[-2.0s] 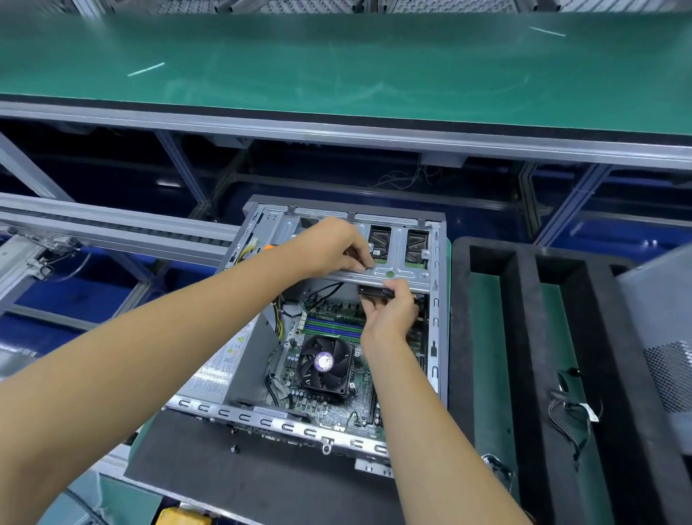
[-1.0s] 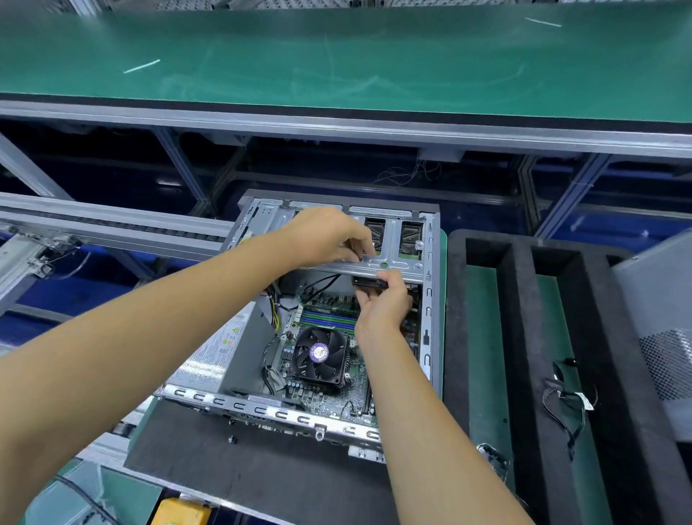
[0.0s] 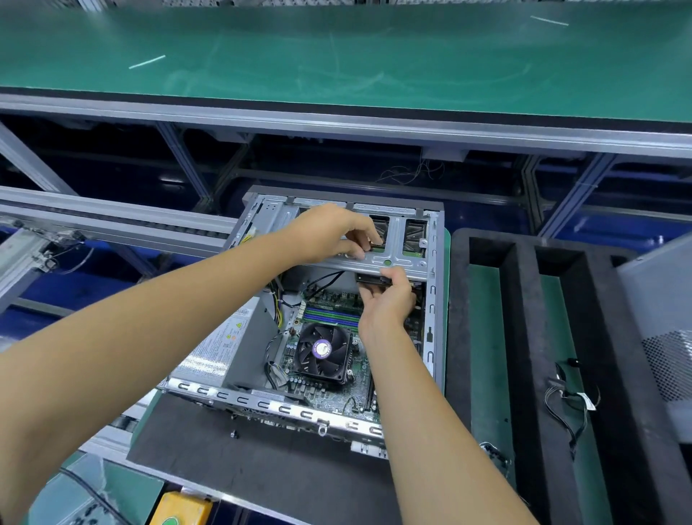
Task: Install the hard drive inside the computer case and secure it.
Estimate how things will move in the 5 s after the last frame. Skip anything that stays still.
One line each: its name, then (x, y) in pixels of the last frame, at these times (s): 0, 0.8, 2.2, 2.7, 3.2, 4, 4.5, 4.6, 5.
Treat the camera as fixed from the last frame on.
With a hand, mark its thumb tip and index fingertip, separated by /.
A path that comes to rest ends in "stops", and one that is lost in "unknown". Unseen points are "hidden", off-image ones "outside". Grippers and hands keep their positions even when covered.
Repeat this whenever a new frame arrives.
orange and black screwdriver: hidden hidden (292, 203) (321, 209) (319, 206) (335, 198) stops
left hand: (359, 256)/(376, 244) (339, 238)/(337, 217) (303, 206)/(294, 209) (331, 225)/(320, 216) (328, 221)/(318, 213) (346, 211)/(334, 204) stops

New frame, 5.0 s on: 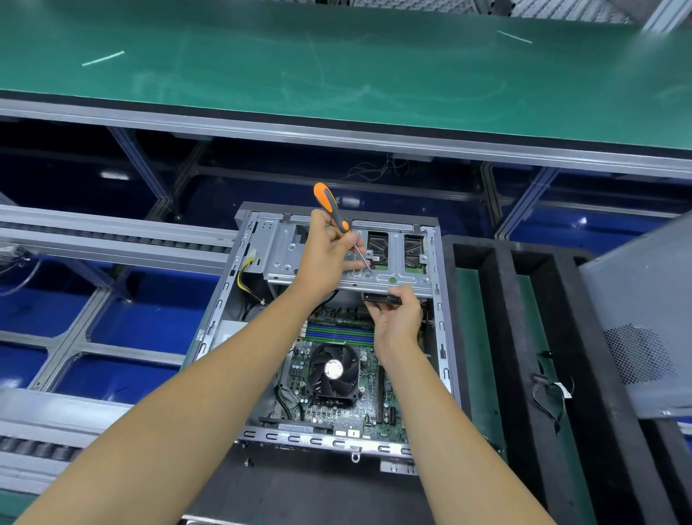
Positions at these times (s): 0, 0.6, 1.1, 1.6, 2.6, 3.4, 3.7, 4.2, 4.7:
orange and black screwdriver: (344, 225) (341, 226) (340, 226) (343, 225) (365, 235) (369, 229) (373, 232) (377, 231) (360, 231)
left hand: (350, 234)/(340, 228) (348, 234)/(338, 229) (345, 235)/(335, 230) (346, 235)/(339, 229) (373, 248)/(372, 234) (365, 254)/(374, 216) (377, 259)/(381, 232) (366, 259)/(373, 255) (368, 262)/(374, 253)

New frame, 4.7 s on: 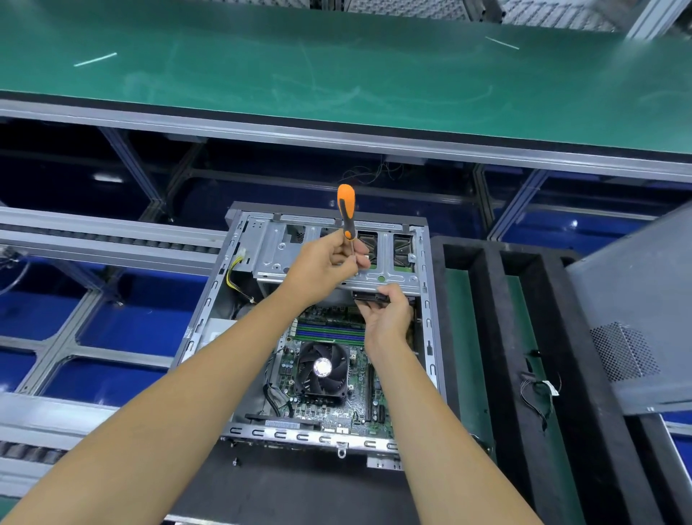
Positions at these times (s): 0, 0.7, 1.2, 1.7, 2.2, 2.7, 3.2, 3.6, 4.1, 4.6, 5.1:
left hand: (357, 260)/(362, 252) (362, 258)/(372, 251) (360, 262)/(371, 234) (354, 264)/(368, 245) (362, 255)/(374, 261) (358, 257)/(362, 266) (348, 257)/(360, 243) (351, 258)/(358, 248) (357, 258)/(359, 254) (357, 261)/(354, 250) (354, 288)/(319, 288)
right hand: (373, 291)/(384, 287) (372, 290)/(380, 285) (374, 291)/(383, 283) (372, 291)/(380, 285) (373, 290)/(380, 283) (373, 287)/(383, 286) (373, 288)/(381, 285) (372, 288)/(383, 286) (372, 290)/(383, 292) (354, 191)/(365, 147) (353, 221)/(360, 223)

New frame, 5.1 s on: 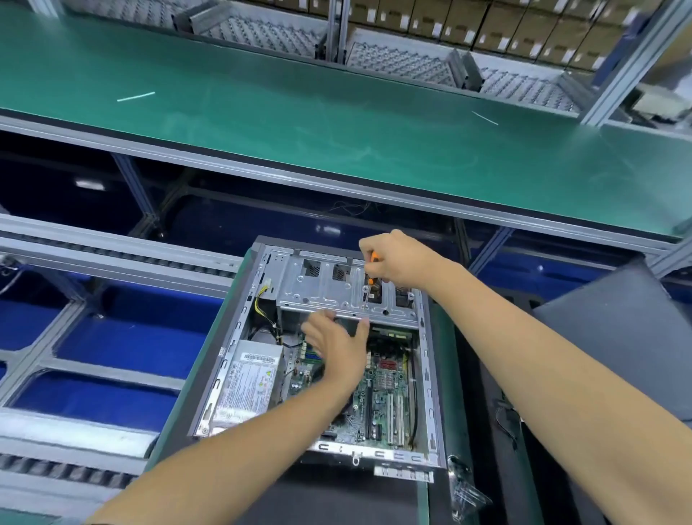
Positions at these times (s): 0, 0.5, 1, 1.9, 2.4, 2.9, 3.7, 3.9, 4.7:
left hand: (364, 320)/(335, 318) (381, 321)/(372, 330) (382, 315)/(352, 317) (381, 319)/(363, 322) (385, 319)/(364, 326) (382, 319)/(360, 325) (382, 318)/(361, 323) (383, 318)/(363, 323) (379, 328)/(363, 328)
right hand: (371, 265)/(378, 268) (373, 270)/(380, 270) (376, 266)/(383, 265) (359, 262)/(366, 257) (364, 262)/(365, 256) (377, 260)/(361, 254) (378, 262)/(383, 257) stops

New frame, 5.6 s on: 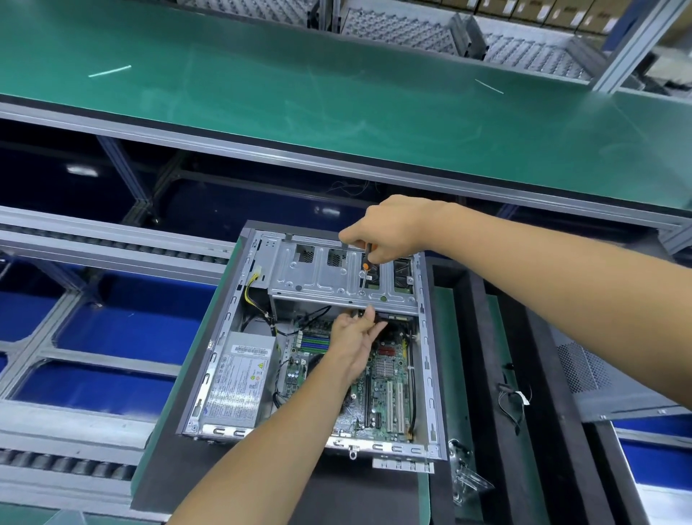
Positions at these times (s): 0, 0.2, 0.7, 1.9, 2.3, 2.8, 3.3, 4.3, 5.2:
right hand: (372, 250)/(368, 244) (373, 251)/(369, 245) (368, 246)/(381, 239) (372, 239)/(364, 231) (373, 244)/(362, 235) (367, 245)/(358, 235) (368, 248)/(361, 233) (367, 243)/(361, 233) (368, 237)/(387, 233)

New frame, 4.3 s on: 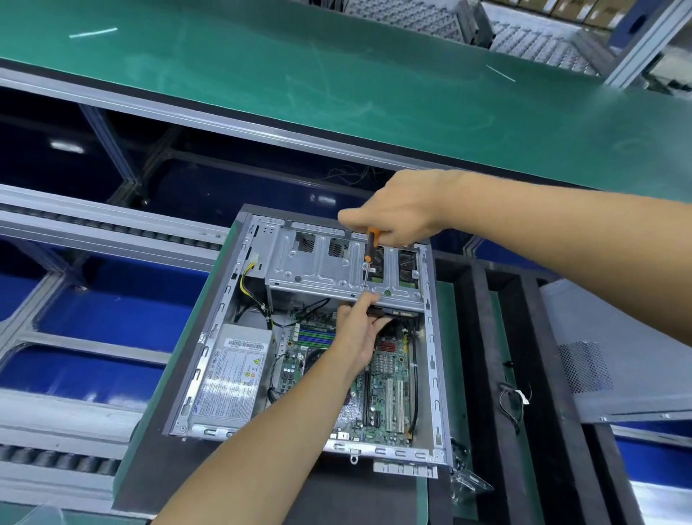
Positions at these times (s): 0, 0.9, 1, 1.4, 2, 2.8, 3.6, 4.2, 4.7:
orange and black screwdriver: (369, 254) (375, 253) (373, 254) (372, 254) (366, 257) (360, 263) (310, 364) (320, 361) (372, 287)
small metal screw: hidden hidden hidden hidden hidden (239, 498) (214, 486) (195, 477) (301, 296)
left hand: (384, 299)/(366, 301) (384, 299)/(367, 301) (384, 299)/(368, 300) (382, 298)/(366, 301) (382, 298)/(366, 301) (310, 347)/(300, 346) (235, 478)/(234, 465) (199, 468)/(195, 457) (294, 287)/(292, 286)
right hand: (376, 232)/(370, 222) (376, 226)/(397, 222) (379, 231)/(383, 223) (367, 230)/(390, 224) (365, 239)/(369, 235) (365, 242)/(374, 241) (332, 364)/(332, 380) (344, 365)/(344, 373) (397, 290)/(405, 298)

